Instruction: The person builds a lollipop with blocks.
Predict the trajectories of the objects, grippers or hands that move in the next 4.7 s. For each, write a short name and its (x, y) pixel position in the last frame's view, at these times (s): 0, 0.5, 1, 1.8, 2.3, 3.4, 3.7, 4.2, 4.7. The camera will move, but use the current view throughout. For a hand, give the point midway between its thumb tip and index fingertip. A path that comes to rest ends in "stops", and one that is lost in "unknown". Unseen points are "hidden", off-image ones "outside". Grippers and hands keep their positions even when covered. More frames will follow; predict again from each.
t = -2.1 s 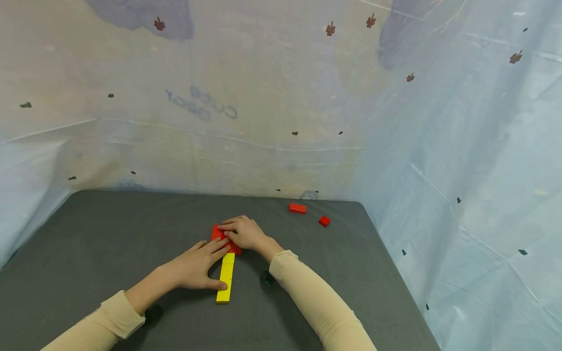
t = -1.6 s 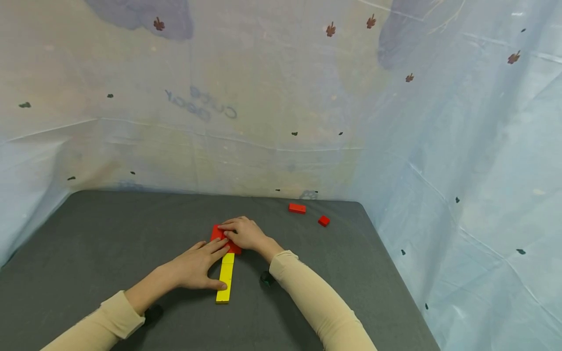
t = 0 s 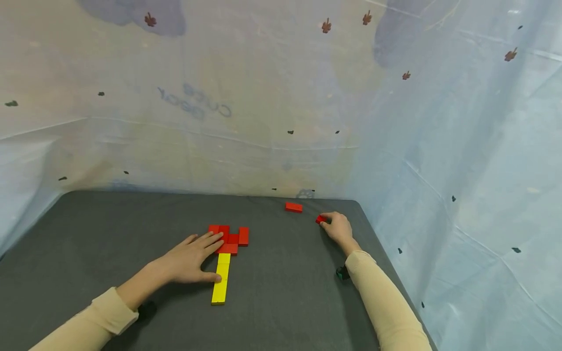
small red cube: (321, 219) (306, 216) (272, 216) (236, 225) (233, 230) stops
right hand: (317, 219) (302, 216) (268, 216) (231, 225) (229, 229) (246, 216) (267, 210) (289, 208) (294, 209)

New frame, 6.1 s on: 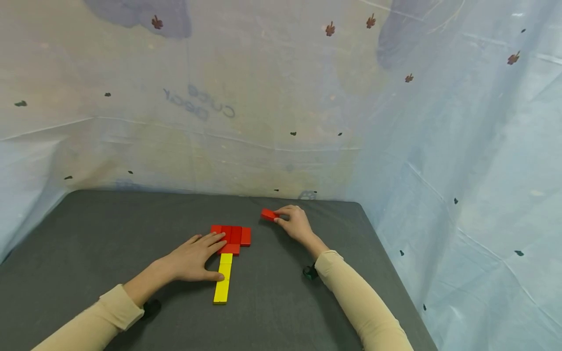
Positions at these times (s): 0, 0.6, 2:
red rectangular block: (270, 214) (244, 217) hidden
right hand: (270, 217) (245, 219) unknown

